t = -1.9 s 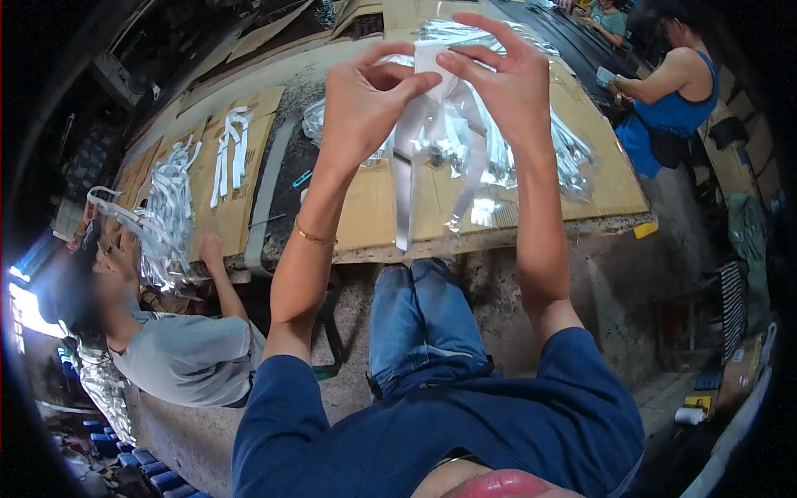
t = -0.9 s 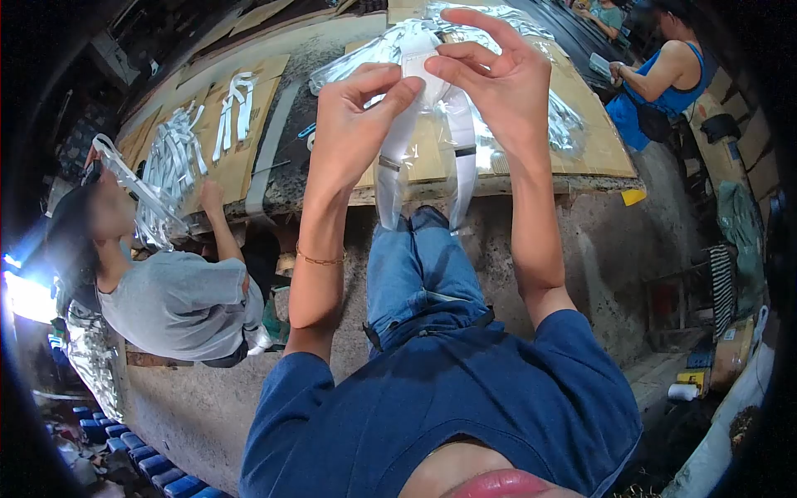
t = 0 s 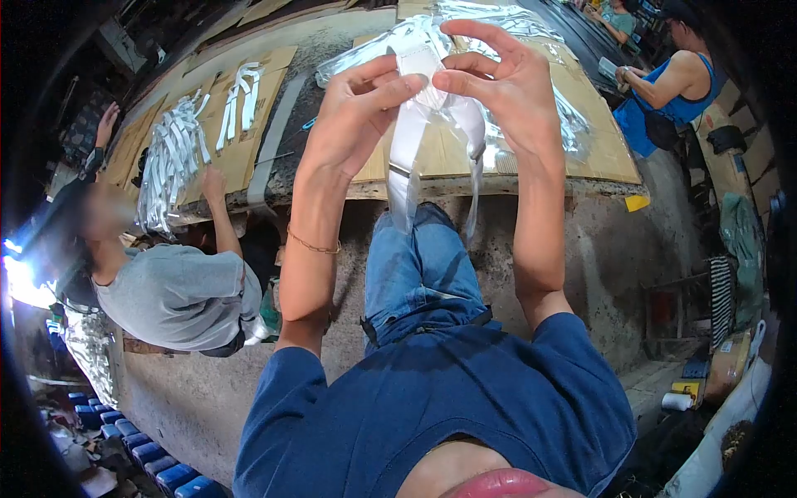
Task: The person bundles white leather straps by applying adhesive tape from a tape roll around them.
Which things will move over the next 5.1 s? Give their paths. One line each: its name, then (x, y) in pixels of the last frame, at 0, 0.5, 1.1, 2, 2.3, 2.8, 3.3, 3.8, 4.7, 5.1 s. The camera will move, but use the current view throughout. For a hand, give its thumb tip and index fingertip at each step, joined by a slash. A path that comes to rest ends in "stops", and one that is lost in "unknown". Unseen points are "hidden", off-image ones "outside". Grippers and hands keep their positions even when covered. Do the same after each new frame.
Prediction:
white Y-shaped strap in clear plastic sleeves: (430, 112) (410, 161) (412, 166) (413, 170) (414, 176) (421, 170) (441, 160) (448, 118) (377, 138) (377, 138)
left hand: (415, 82)/(424, 60) (405, 136)/(432, 101) (412, 151)/(416, 137) (424, 131)/(413, 138) (428, 135)/(414, 144) (433, 171)/(436, 130) (450, 139)/(441, 99) (443, 107)/(439, 105) (350, 115)/(337, 108) (337, 127)/(328, 127)
right hand: (432, 80)/(442, 32) (416, 134)/(435, 43) (469, 132)/(476, 122) (420, 158)/(431, 126) (419, 155)/(434, 120) (429, 165)/(426, 149) (453, 144)/(455, 145) (455, 98)/(450, 93) (369, 94)/(366, 88) (354, 127)/(354, 127)

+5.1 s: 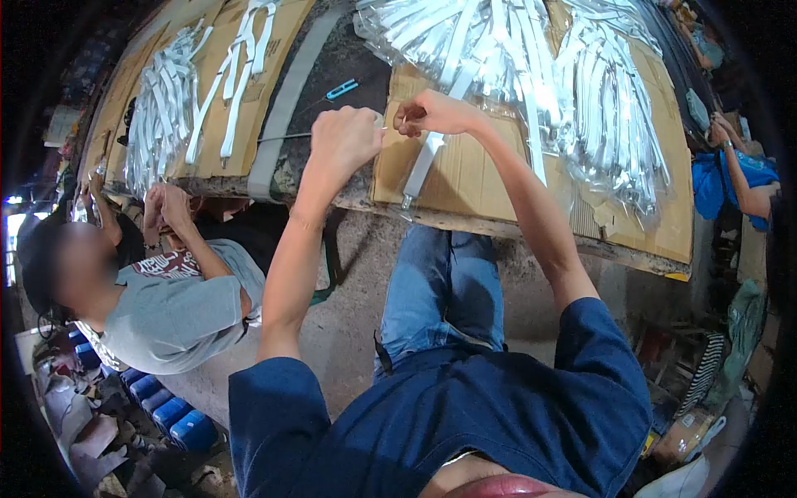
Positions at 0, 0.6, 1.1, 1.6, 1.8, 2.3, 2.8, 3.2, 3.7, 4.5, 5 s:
roll of clear adhesive tape: hidden (414, 272) (417, 260) (401, 256) (403, 254) (410, 247) (369, 179) (343, 136) (347, 123) (366, 159) (366, 159)
left hand: (380, 136)/(365, 129) (442, 287)/(431, 279) (443, 270)/(439, 267) (431, 257)/(428, 254) (420, 259)/(417, 254) (423, 248)/(410, 228) (391, 142)/(369, 134) (395, 135)/(374, 131) (391, 134)/(378, 123) (395, 227)/(383, 211) (391, 201)/(402, 190)
right hand: (405, 132)/(405, 129) (463, 287)/(461, 284) (466, 267)/(465, 265) (470, 255)/(469, 253) (473, 270)/(474, 255) (436, 238)/(447, 208) (398, 142)/(414, 112) (407, 135)/(423, 107) (422, 118)/(430, 99) (473, 238)/(474, 217) (471, 225)/(483, 185)

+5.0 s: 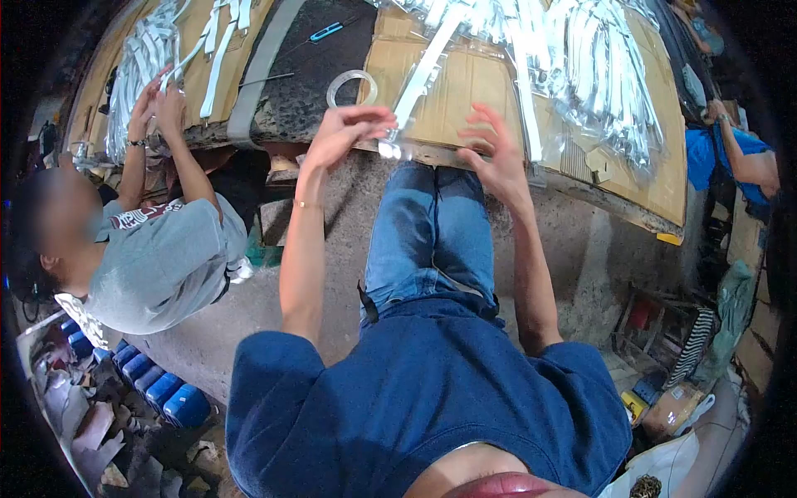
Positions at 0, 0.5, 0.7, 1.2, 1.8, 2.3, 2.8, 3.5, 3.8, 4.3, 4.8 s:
white Y-shaped strap in clear plastic sleeves: (431, 60) (425, 58) (418, 61) (414, 70) (410, 80) (423, 48) (429, 42) (424, 90) stops
roll of clear adhesive tape: (351, 91) (351, 91) (351, 91) (351, 91) (351, 91) (351, 91) (351, 91) (360, 174) (397, 240) (415, 195) hidden
left hand: (375, 125)/(386, 116) (396, 95)/(388, 89) (409, 115)/(411, 103) (405, 121)/(409, 110) (405, 122)/(410, 108) (406, 122)/(410, 109) (397, 106)/(396, 94) (392, 188)/(380, 180) (423, 251)/(415, 247) (440, 208)/(435, 201) (440, 203)/(436, 199)
right hand: (460, 149)/(471, 110) (418, 87)/(435, 50) (416, 83)/(431, 48) (424, 63)/(418, 54) (417, 78)/(413, 69) (418, 78)/(418, 73) (423, 88)/(420, 72) (418, 178)/(411, 170) (443, 252)/(442, 251) (450, 207)/(449, 207) (447, 203)/(447, 201)

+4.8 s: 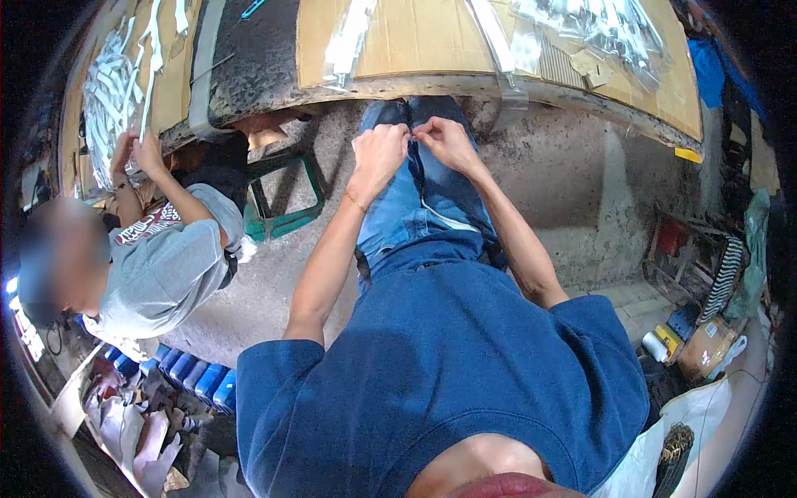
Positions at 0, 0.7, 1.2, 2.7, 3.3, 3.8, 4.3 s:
white Y-shaped strap in clear plastic sleeves: (354, 32) (354, 32) (354, 32) outside outside outside (474, 5)
roll of clear adhesive tape: hidden hidden (360, 131) (266, 18) (280, 9) stops
left hand: (408, 136)/(404, 133) (400, 129)/(401, 130) (372, 126)/(368, 125) (316, 10)/(294, 6) (291, 15)/outside (507, 125)/(495, 102) (511, 124)/(504, 112)
right hand: (419, 134)/(420, 133) (422, 133)/(422, 137) (392, 123)/(398, 85) outside outside (583, 129)/(581, 124) (575, 124)/(579, 111)

